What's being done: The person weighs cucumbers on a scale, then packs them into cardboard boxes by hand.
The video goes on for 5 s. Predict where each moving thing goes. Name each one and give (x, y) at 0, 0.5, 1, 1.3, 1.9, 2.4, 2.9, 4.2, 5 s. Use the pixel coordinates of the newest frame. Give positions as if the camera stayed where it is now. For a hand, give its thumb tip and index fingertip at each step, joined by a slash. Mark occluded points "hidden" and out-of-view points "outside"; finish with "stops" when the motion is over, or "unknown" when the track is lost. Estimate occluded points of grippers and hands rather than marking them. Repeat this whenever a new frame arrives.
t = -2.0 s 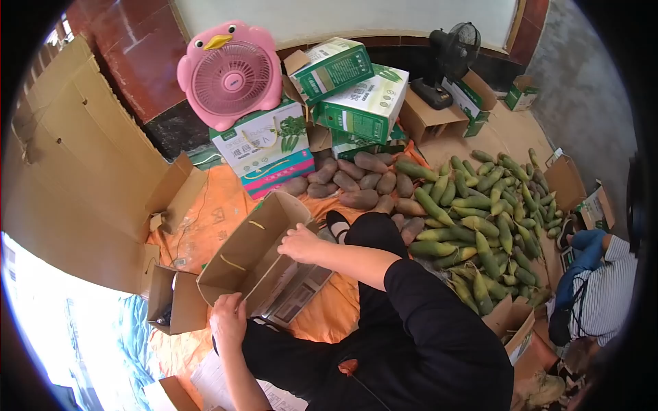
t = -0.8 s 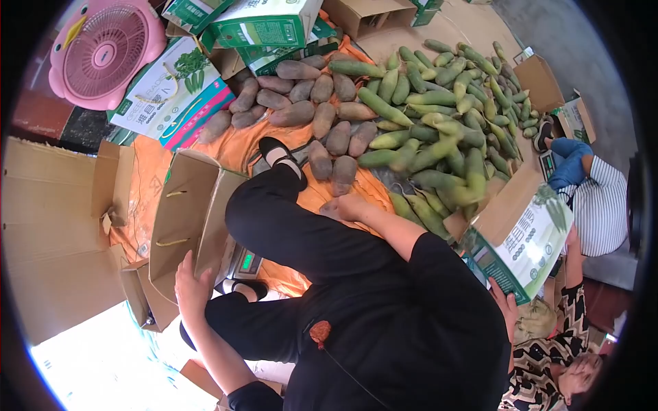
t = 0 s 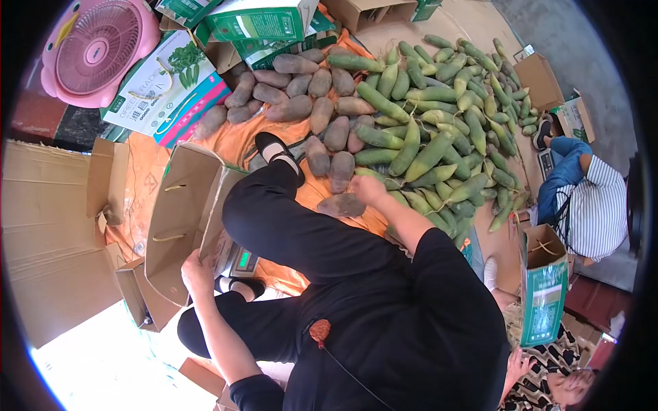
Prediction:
open cardboard box with yellow handles: (190, 221) (190, 217) (188, 218) (187, 221) (184, 241) (191, 223) (193, 221) (189, 229) (192, 230)
green cucumber with long root: (407, 149) (405, 148) (387, 135) (337, 140) (168, 219) hidden hidden (238, 203) (238, 203)
dark green cucumber: (380, 138) (380, 138) (380, 138) (380, 138) (380, 138) (380, 138) (375, 136) (240, 97) (204, 235)
left hand: (208, 259)/(204, 251) (208, 259)/(205, 250) (206, 257)/(204, 252) (205, 260)/(204, 252) (211, 265)/(208, 255) (214, 263)/(210, 255) (213, 262)/(210, 254) (211, 268)/(213, 262) (213, 261)/(209, 253)
right hand: (355, 189)/(353, 186) (400, 142)/(417, 132) (378, 152)/(392, 142) (341, 167)/(341, 143) (194, 209)/(175, 203) (236, 160)/(231, 154) (372, 144)/(374, 130) (196, 155)/(174, 106) (147, 266)/(138, 249)

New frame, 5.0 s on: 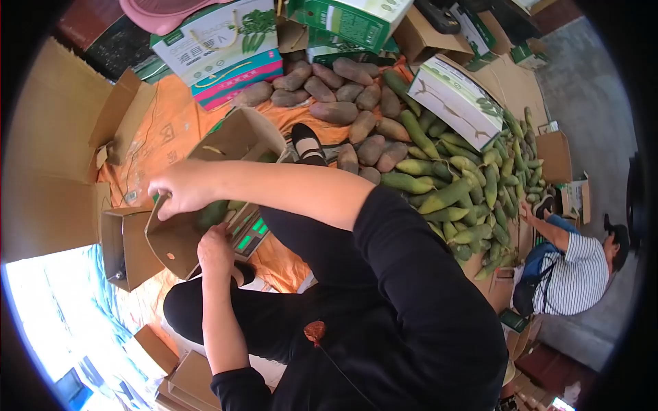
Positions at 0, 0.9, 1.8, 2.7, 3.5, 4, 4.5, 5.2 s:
green cucumber: (407, 183) (407, 183) (406, 167) (188, 180) (238, 174) stops
green cucumber: (392, 202) (392, 202) (392, 202) hidden (395, 203) (394, 205) (381, 201) (391, 153)
right hand: (164, 218)/(155, 196) (406, 198)/(406, 200) (404, 165)/(414, 164) (217, 192)/(195, 163) (383, 206)/(383, 203) (400, 222)/(401, 221) (385, 206)/(388, 194) (387, 160)/(393, 144)

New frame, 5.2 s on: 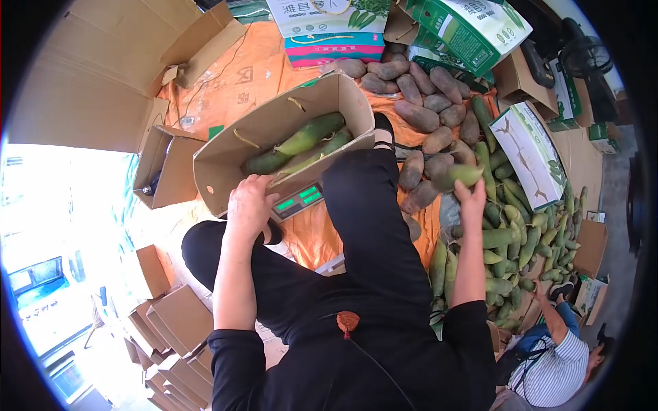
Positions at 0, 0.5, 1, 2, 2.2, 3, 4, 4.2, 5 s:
open cardboard box with yellow handles: (283, 142) (267, 152) (293, 144) (296, 142) (297, 143) (279, 141) (282, 147) (284, 147) (298, 149)
green cucumber: (460, 177) (315, 112) (280, 178) stops
light green cucumber: hidden hidden hidden (436, 266) (438, 253) (440, 214) (313, 149) stops
left hand: (274, 197)/(270, 180) (259, 200)/(258, 190) (262, 201)/(265, 192) (270, 195)/(264, 181) (270, 188)/(265, 179) (252, 175)/(249, 171) (256, 185)/(256, 183) (258, 182)/(256, 178) (259, 178)/(258, 173)
right hand: (457, 183)/(467, 170) (316, 130)/(323, 86) (429, 172)/(430, 164) (441, 263)/(446, 261) (432, 265)/(445, 259) (434, 221)/(444, 210) (367, 117)/(366, 97) (421, 162)/(421, 154) (416, 250)/(418, 246)

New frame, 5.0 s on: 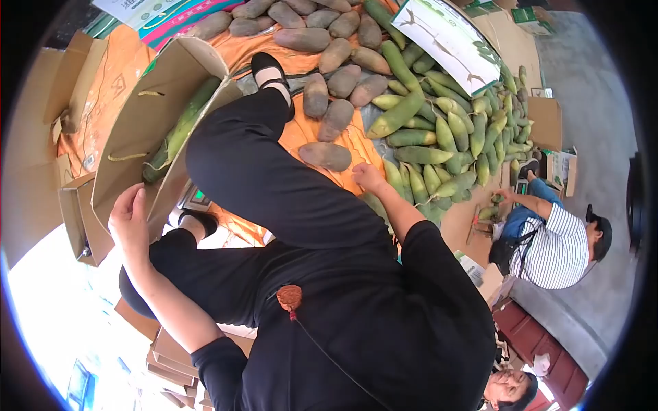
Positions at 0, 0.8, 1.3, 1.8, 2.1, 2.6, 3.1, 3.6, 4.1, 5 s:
open cardboard box with yellow handles: (164, 139) (161, 132) (142, 149) (129, 165) (129, 169) (137, 163) (147, 150) (164, 140) (167, 136) (144, 156)
long green cucumber: (424, 155) (419, 156) (407, 150) (342, 41) (174, 80) (157, 166) stops
long curved green cucumber: (394, 179) (394, 179) (394, 179) (394, 179) (394, 179) (394, 179) (394, 179) (394, 179) (394, 191) (387, 165)
left hand: (140, 192)/(138, 187) (135, 188)/(133, 183) (125, 190)/(124, 186) (115, 198)/(114, 192) (113, 198)/(112, 192) (115, 197)/(113, 190) (120, 192)/(119, 185) (125, 189)/(124, 180) stops
right hand: (354, 176)/(354, 171) (436, 150)/(449, 150) (413, 142)/(425, 136) (391, 41)/(395, 23) (143, 75)/(153, 48) (298, 72)/(297, 65) (351, 181)/(350, 177) (352, 182)/(353, 176) (393, 184)/(398, 179) (386, 190)/(392, 180)

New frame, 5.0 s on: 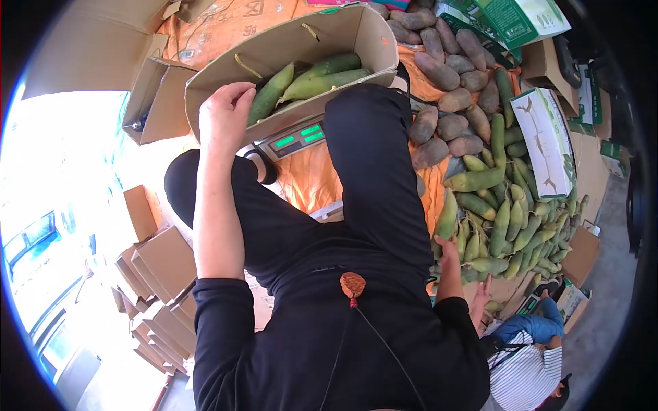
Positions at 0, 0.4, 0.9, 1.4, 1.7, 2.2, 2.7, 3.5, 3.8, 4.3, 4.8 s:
open cardboard box with yellow handles: (291, 75) (287, 71) (283, 73) (289, 72) (290, 74) (295, 70) (289, 80) (294, 80) (296, 72) (252, 56) (154, 165)
long curved green cucumber: (446, 216) (464, 100) (307, 62) stops
left hand: (250, 91)/(250, 87) (265, 111)/(264, 109) (265, 117)/(263, 118) (262, 106)/(262, 103) (260, 106)/(259, 100) (242, 90)/(240, 80) (162, 93)/(152, 72) (206, 114)/(206, 115) (196, 104)/(197, 109) (164, 90)/(165, 95) (126, 227)/(130, 224)
right hand: (436, 236)/(444, 231) (467, 141)/(487, 112) (354, 50)/(350, 12) (418, 160)/(419, 152) (408, 187)/(406, 185) (429, 143)/(430, 134) (395, 15)/(396, 4) (381, 41)/(377, 37) (379, 39)/(376, 36) (361, 2)/outside (181, 96)/(191, 66)

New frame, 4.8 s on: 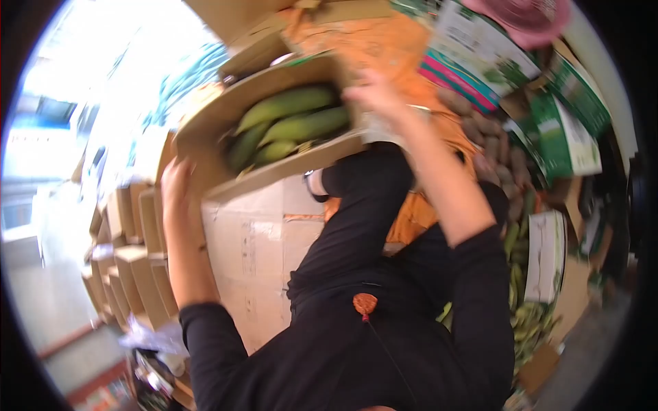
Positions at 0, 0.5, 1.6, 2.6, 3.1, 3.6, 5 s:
open cardboard box with yellow handles: (272, 125) (238, 263) (294, 268) (294, 268) (294, 268) (294, 268) hidden
white and green printed box: (545, 257) (545, 257) (549, 259) (547, 248) (548, 236) (544, 240) (523, 285)
left hand: (188, 160)/(192, 160) (185, 233)/(187, 234) (268, 163)/(265, 149) (271, 157)/(268, 142) (282, 156)/(281, 140) (284, 151)/(285, 136) (342, 124)/(348, 109)
right hand: (343, 92)/(353, 74) (251, 213)/(252, 212) (553, 294)/(555, 303) (549, 280)/(555, 288) (530, 244)/(538, 251) (550, 267)/(555, 273) (531, 290)/(532, 287)

